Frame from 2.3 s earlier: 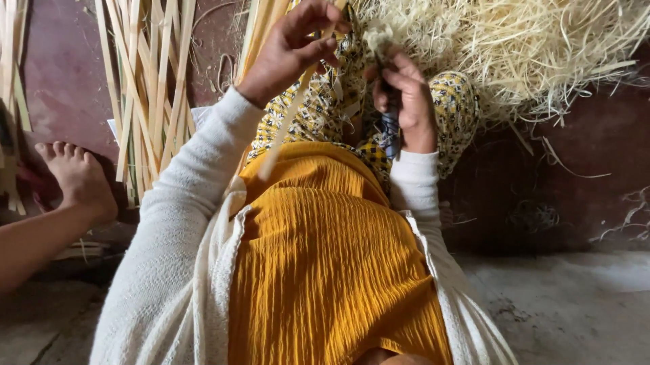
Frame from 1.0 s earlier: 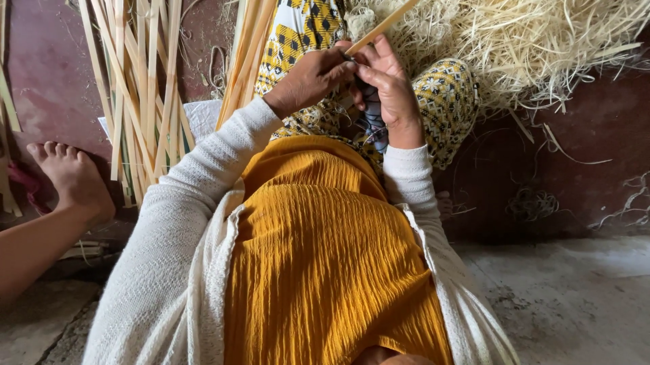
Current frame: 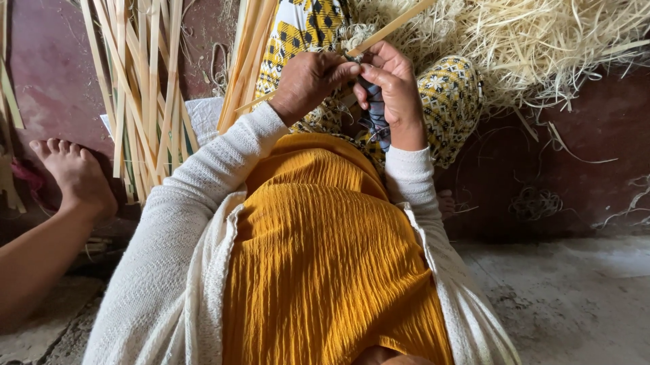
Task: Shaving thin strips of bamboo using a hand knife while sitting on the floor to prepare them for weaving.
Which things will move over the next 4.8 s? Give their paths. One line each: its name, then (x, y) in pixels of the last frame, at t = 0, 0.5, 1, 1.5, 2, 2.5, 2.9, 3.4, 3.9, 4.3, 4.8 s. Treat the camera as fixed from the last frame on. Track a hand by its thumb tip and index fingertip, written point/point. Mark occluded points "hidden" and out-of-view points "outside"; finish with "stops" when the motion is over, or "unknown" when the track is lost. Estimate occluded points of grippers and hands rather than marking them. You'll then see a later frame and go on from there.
knife with blue cloth-wrapped handle: (373, 96) (374, 96) (422, 81) (380, 100) (397, 93) (440, 84) (504, 71) (389, 93) (390, 98) (405, 92) (463, 70)
thin bamboo strip: (350, 55) (350, 56) (354, 71) (362, 59) (364, 65) (360, 77) (328, 53) (374, 41) (365, 58) (365, 66) (356, 76)
left hand: (356, 69)/(347, 79) (352, 69)/(337, 93) (315, 96)/(315, 101) (348, 69)/(345, 76) (336, 90)/(335, 102) (287, 115)/(288, 126) (273, 92)/(280, 89) (364, 54)/(362, 52) (353, 69)/(353, 69) (346, 83)/(346, 88) (298, 111)/(302, 110)
right hand: (361, 67)/(361, 53) (365, 63)/(364, 49) (428, 44)/(437, 24) (369, 68)/(368, 55) (390, 60)/(387, 44) (444, 45)/(444, 30) (528, 32)/(534, 19) (381, 60)/(385, 44) (380, 66)/(379, 43) (399, 57)/(402, 43) (473, 26)/(478, 17)

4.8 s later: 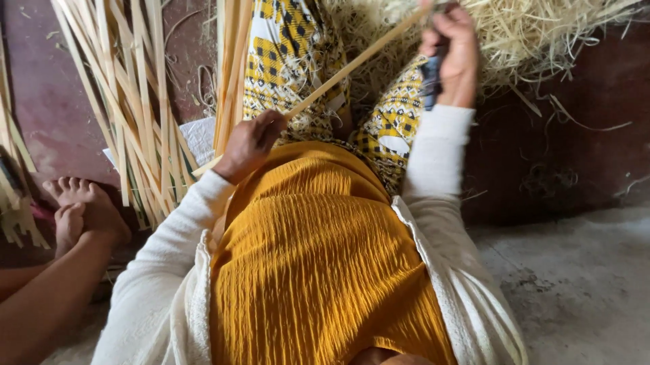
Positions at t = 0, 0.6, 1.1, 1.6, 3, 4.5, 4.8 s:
knife with blue cloth-wrapped handle: (436, 59) (366, 97) (348, 105) (421, 68) (375, 98) (389, 83) (361, 101)
thin bamboo strip: (330, 83) (319, 68) (325, 62) (341, 82) (340, 68) (335, 52) (347, 59)
left hand: (280, 126)/(285, 124) (310, 83)/(316, 96) (319, 76)/(322, 87) (313, 107)/(313, 112) (338, 84)/(324, 95) (313, 80)/(314, 80) (336, 73)/(332, 75)
right hand: (437, 14)/(440, 5) (357, 64)/(356, 43) (330, 76)/(324, 61) (420, 24)/(424, 17) (360, 66)/(358, 48) (383, 44)/(381, 16) (346, 71)/(344, 54)

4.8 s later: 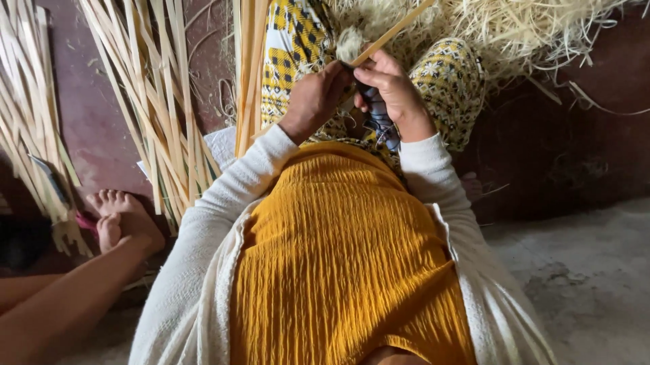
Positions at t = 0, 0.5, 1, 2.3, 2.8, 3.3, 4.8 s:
knife with blue cloth-wrapped handle: (373, 101) (369, 106) (399, 88) (428, 66) (482, 55) (366, 97) (426, 68)
thin bamboo strip: (357, 61) (352, 65) (349, 81) (338, 89) (289, 71) (340, 51) (341, 91)
left hand: (347, 76)/(343, 79) (331, 87)/(334, 83) (320, 110)/(323, 108) (281, 143)/(284, 143) (253, 127)/(259, 126) (334, 64)/(338, 67) (301, 136)/(302, 136)
right hand: (357, 73)/(353, 57) (350, 73)/(346, 59) (383, 52)/(383, 42) (417, 24)/(413, 16) (463, 11)/(459, 29) (347, 69)/(345, 57) (424, 28)/(427, 19)

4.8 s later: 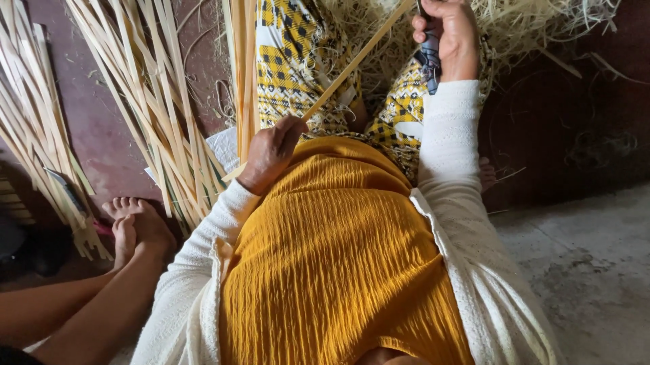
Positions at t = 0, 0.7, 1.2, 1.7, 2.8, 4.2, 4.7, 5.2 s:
knife with blue cloth-wrapped handle: (430, 43) (507, 5) (376, 79) (376, 71) (405, 57) (387, 73) (415, 50) (432, 42)
thin bamboo strip: (340, 78) (321, 65) (336, 43) (333, 52) (341, 70) (345, 42) (355, 53) (355, 66)
left hand: (302, 129)/(304, 129) (278, 133)/(282, 126) (328, 58)/(332, 70) (320, 74)/(322, 83) (312, 114)/(317, 123) (341, 59)/(344, 66) (337, 86)/(341, 92) (323, 113)/(328, 114)
right hand: outside outside (357, 50)/(344, 19) (354, 46)/(345, 28) (392, 16)/(384, 3) (368, 39)/(366, 31) (401, 11)/outside outside

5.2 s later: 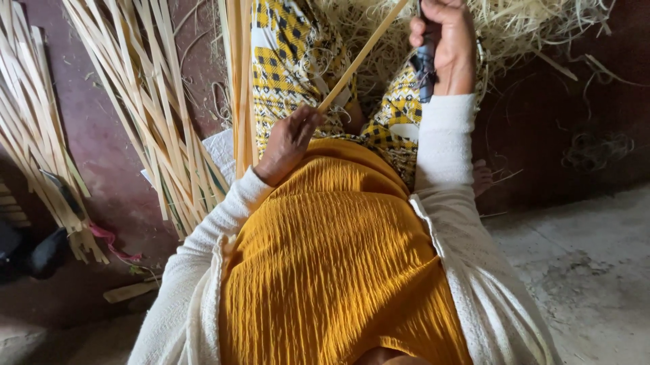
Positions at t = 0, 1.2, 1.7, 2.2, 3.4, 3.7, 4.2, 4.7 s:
knife with blue cloth-wrapped handle: (427, 49) (495, 15) (367, 98) (388, 77) (473, 33) (412, 50) (415, 49) (417, 43)
thin bamboo strip: (350, 71) (326, 77) (336, 50) (340, 64) (288, 75) (209, 95) hidden hidden
left hand: (318, 117)/(323, 118) (275, 146)/(282, 147) (323, 73)/(327, 71) (316, 98)/(321, 99) (245, 145)/(258, 144) (214, 120)/(213, 114) (159, 139)/(151, 139) (249, 110)/(242, 107)
right hand: outside outside (347, 66)/(335, 44) (369, 45)/(363, 32) outside (410, 17)/(415, 5) (408, 17)/(410, 6) (410, 9)/(413, 0)

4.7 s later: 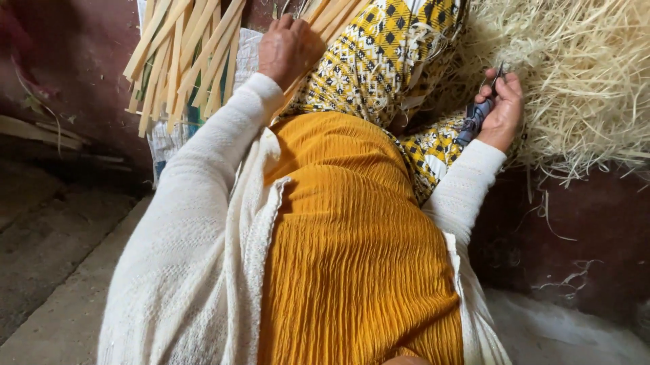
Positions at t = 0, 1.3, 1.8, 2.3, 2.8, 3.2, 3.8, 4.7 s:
knife with blue cloth-wrapped handle: (482, 106) (457, 118) (483, 124) (473, 124) (444, 123) (470, 122) (510, 121) (474, 120)
thin bamboo strip: (320, 18) (459, 52) (469, 78) (457, 82) (447, 79) (443, 82) (445, 93) (463, 78)
left hand: (307, 38)/(303, 29) (435, 66)/(432, 67) (443, 85)/(434, 89) (426, 90)/(418, 92) (409, 87)/(403, 90) (402, 94)/(397, 100) (387, 107)/(379, 109) (439, 83)/(438, 82)
right hand: (501, 77)/(508, 73) (464, 92)/(483, 60) (493, 91)/(503, 74) (486, 90)/(492, 71) (443, 94)/(448, 72) (472, 90)/(481, 69) (531, 86)/(539, 75) (482, 88)/(490, 70)

